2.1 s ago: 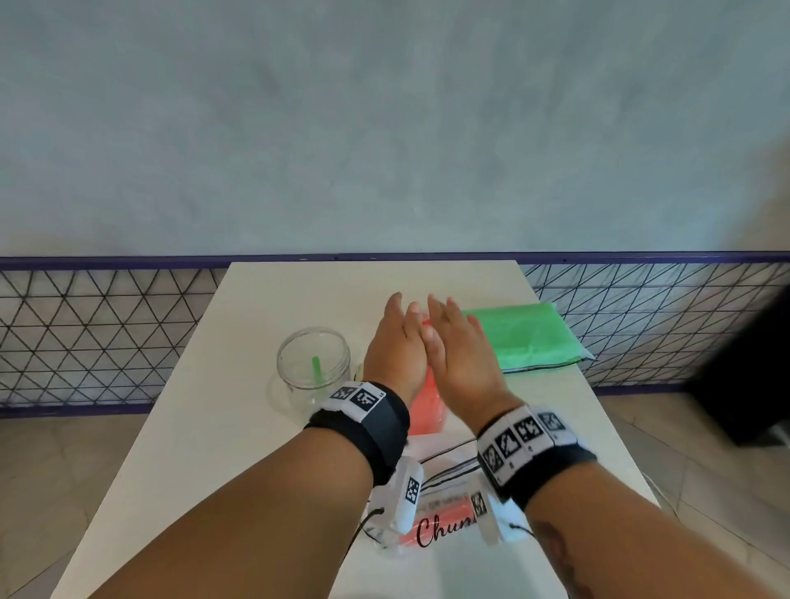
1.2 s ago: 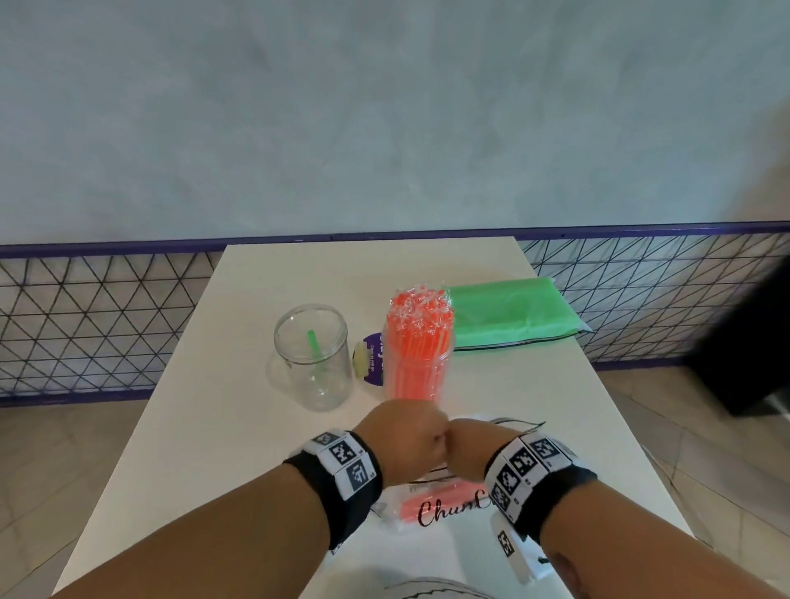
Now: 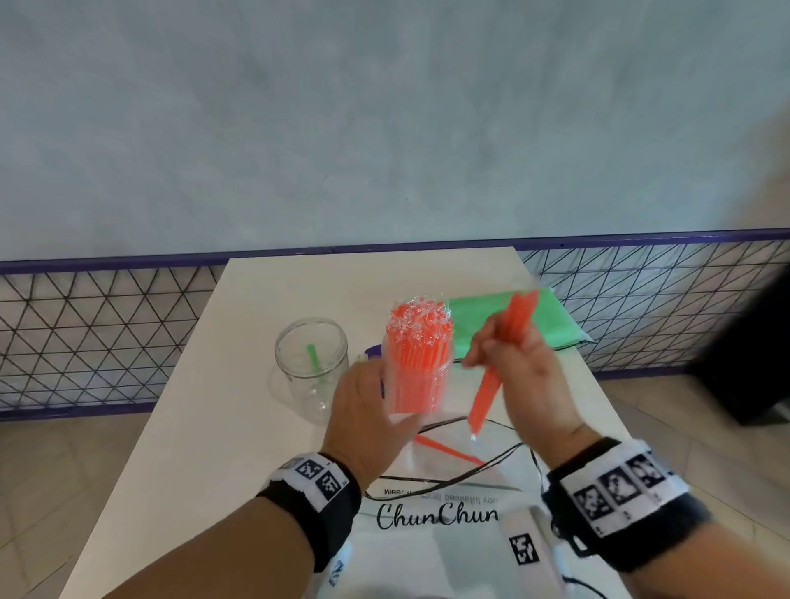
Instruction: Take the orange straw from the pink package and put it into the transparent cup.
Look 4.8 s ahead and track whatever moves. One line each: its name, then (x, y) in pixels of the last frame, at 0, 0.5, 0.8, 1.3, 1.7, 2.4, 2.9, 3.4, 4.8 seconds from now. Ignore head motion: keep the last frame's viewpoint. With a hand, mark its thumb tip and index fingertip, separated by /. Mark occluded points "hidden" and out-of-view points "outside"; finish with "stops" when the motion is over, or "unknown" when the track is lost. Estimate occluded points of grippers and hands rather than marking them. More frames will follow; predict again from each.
small bunch of orange straws: (500, 361) (482, 265) (487, 261) (487, 282) (481, 291) (443, 301) (434, 354) hidden hidden
single orange straw: (448, 450) (448, 450) (448, 450) (448, 450) (448, 450) (448, 450) (448, 450) (448, 450) (412, 448)
left hand: (427, 413)/(391, 369) (459, 319)/(417, 276) (446, 319)/(425, 297) (439, 319)/(428, 307) (441, 319)/(427, 301) (439, 319)/(432, 295) (405, 296)/(415, 298) (399, 301)/(407, 307) (358, 471)/(387, 415)
right hand: (484, 345)/(479, 342) (468, 247)/(461, 248) (487, 234)/(480, 239) (494, 248)/(480, 249) (495, 258)/(480, 257) (443, 228)/(446, 185) (417, 297)/(421, 266) (417, 289)/(427, 261) (413, 451)/(417, 449)

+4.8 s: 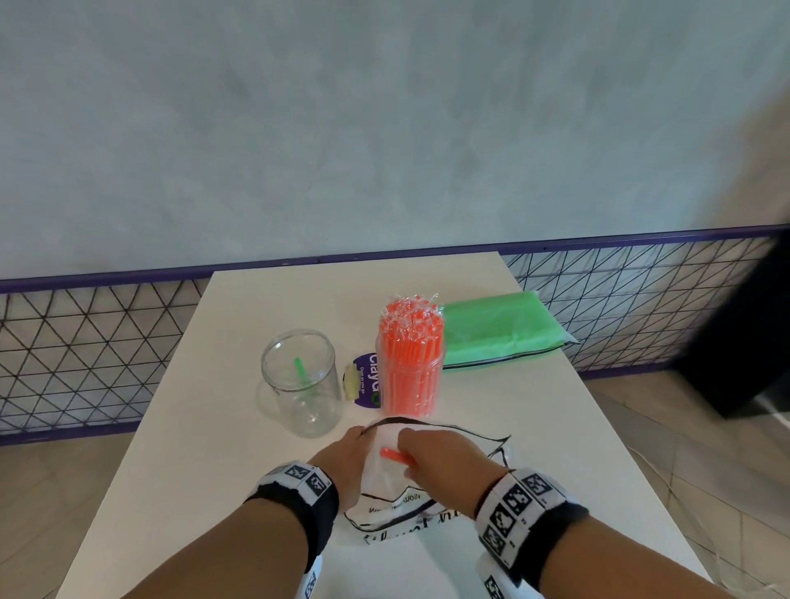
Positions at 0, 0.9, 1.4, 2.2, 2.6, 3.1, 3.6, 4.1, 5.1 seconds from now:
translucent pink ChunChun zip bag: (426, 488) (444, 478) (444, 478) (444, 478) (444, 478) (444, 478) (444, 478) (442, 483) (421, 466)
single orange straw: (401, 458) (497, 291) (442, 282) (436, 323) hidden hidden hidden hidden hidden
left hand: (350, 484)/(377, 425) (421, 334)/(408, 307) (419, 323)/(412, 312) (430, 331)/(409, 304) (427, 333)/(399, 281) (414, 297)/(402, 294) (406, 288)/(400, 270) (434, 475)/(419, 432) (406, 451)/(396, 446)
right hand: (404, 461)/(408, 459) (511, 265)/(503, 278) (438, 269)/(443, 252) (451, 277)/(428, 241) (433, 330)/(417, 294) (413, 320)/(413, 290) (458, 353)/(457, 348) (426, 431)/(440, 446) (417, 432)/(422, 448)

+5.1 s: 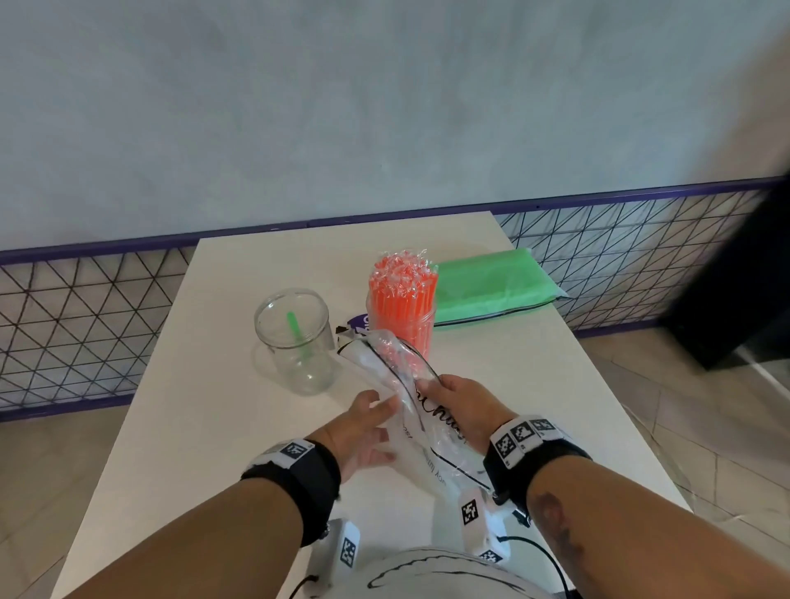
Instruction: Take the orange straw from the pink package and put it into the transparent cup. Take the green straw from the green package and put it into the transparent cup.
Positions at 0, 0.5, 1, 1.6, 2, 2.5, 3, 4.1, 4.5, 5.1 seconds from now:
translucent pink ChunChun zip bag: (417, 414) (409, 452) (408, 471) (395, 432) (385, 406) (385, 420) (366, 466) (300, 429) (263, 427) (232, 416)
left hand: (402, 400)/(392, 399) (390, 451)/(389, 440) (358, 457)/(372, 438) (383, 442)/(386, 417) (388, 403)/(380, 386) (363, 443)/(381, 423) (384, 420)/(379, 422) (341, 423)/(369, 405) (335, 418)/(344, 411) (414, 370)/(436, 350)
right hand: (412, 383)/(417, 399) (414, 408)/(434, 392) (444, 435)/(426, 419) (437, 353)/(419, 370) (400, 431)/(395, 404) (410, 430)/(402, 413) (378, 453)/(377, 452) (476, 308)/(473, 317) (498, 287)/(501, 291) (497, 263)/(493, 259)

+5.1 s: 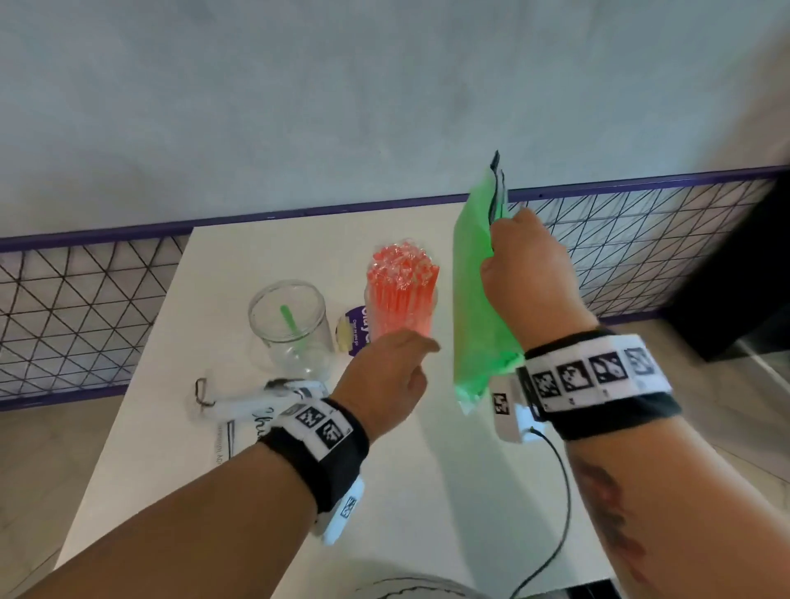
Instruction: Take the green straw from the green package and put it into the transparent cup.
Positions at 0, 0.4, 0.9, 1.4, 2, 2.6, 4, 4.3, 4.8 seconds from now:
green straw zip package: (484, 290) (507, 531) (365, 494) (369, 434) (405, 408) (394, 414) (370, 436) (376, 441) (386, 460)
left hand: (413, 366)/(436, 345) (414, 396)/(453, 338) (347, 426)/(337, 428) (332, 393)/(329, 401) (345, 387)/(348, 383) (304, 397)/(298, 377) (339, 386)/(341, 384) (353, 396)/(354, 389) (351, 375)/(352, 382)
right hand: (501, 255)/(497, 251) (515, 431)/(531, 428) (418, 432)/(421, 422) (461, 374)/(465, 369) (505, 343)/(495, 332) (346, 367)/(333, 367) (405, 367)/(390, 361) (388, 376)/(377, 380) (419, 408)/(396, 427)

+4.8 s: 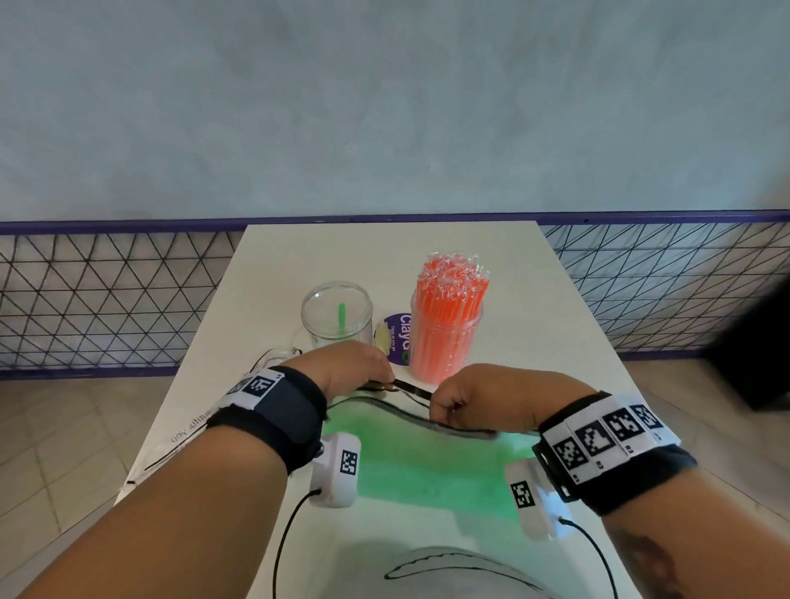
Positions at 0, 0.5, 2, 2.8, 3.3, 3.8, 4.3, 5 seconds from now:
green straw zip package: (438, 459) (428, 457) (409, 414) (409, 414) (411, 417) (421, 465) (424, 470) (426, 472)
bunch of green straws: hidden hidden (438, 173) (337, 294) (335, 302) stops
left hand: (396, 377)/(396, 384) (382, 437)/(394, 388) (300, 319)/(293, 316) (315, 316)/(320, 286) (349, 371)/(349, 384) (383, 399)/(388, 406) (379, 393)/(412, 396) (333, 424)/(383, 405)
right hand: (462, 416)/(438, 432) (453, 454)/(440, 412) (403, 150)/(426, 132) (325, 303)/(350, 271) (401, 372)/(405, 371) (410, 428)/(427, 424) (409, 488)/(391, 440) (393, 434)/(393, 429)

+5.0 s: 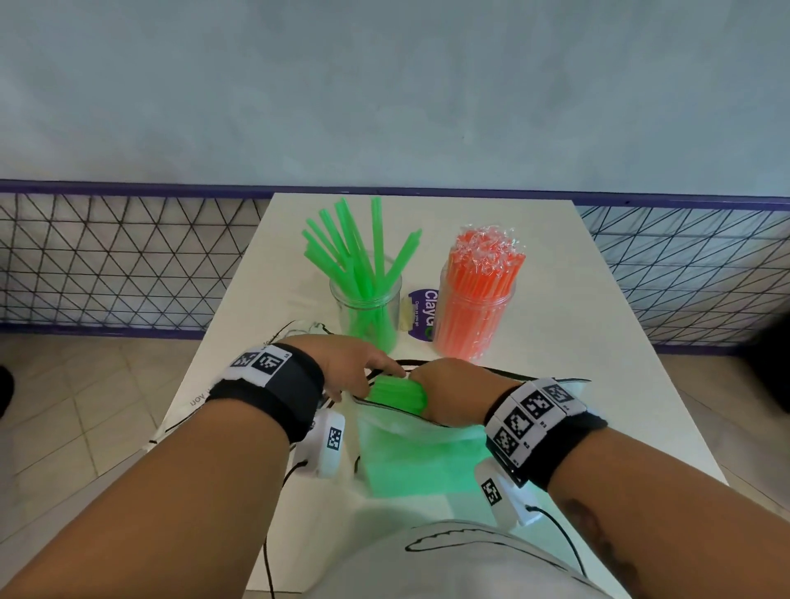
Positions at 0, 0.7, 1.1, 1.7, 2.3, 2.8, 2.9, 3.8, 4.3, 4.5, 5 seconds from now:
green straw zip package: (451, 445) (445, 419) (445, 419) (445, 419) (445, 419) (445, 419) (445, 419) (464, 425) (468, 411) (470, 409) (471, 418)
bunch of green straws: (407, 395) (462, 140) (398, 156) (400, 211) (379, 269) (399, 270) stops
bunch of green straws: hidden hidden hidden hidden hidden hidden hidden hidden (455, 397) (457, 392) (464, 328)
left hand: (356, 392)/(406, 378) (380, 314)/(298, 259) (402, 283)/(308, 237) (357, 261)/(361, 264) (405, 276)/(353, 235) (389, 325)/(353, 324) (387, 342)/(349, 342) (397, 364)/(429, 366) (387, 397)/(421, 364) (382, 391)/(426, 367) (397, 392)/(411, 375)
right hand: (416, 406)/(415, 401) (398, 123)/(417, 109) (367, 130)/(387, 121) (378, 171)/(394, 171) (337, 207)/(365, 150) (371, 316)/(393, 337) (396, 353)/(405, 359) (431, 393)/(433, 381) (435, 411)/(428, 388) (443, 398)/(434, 390) (427, 334)/(425, 316)

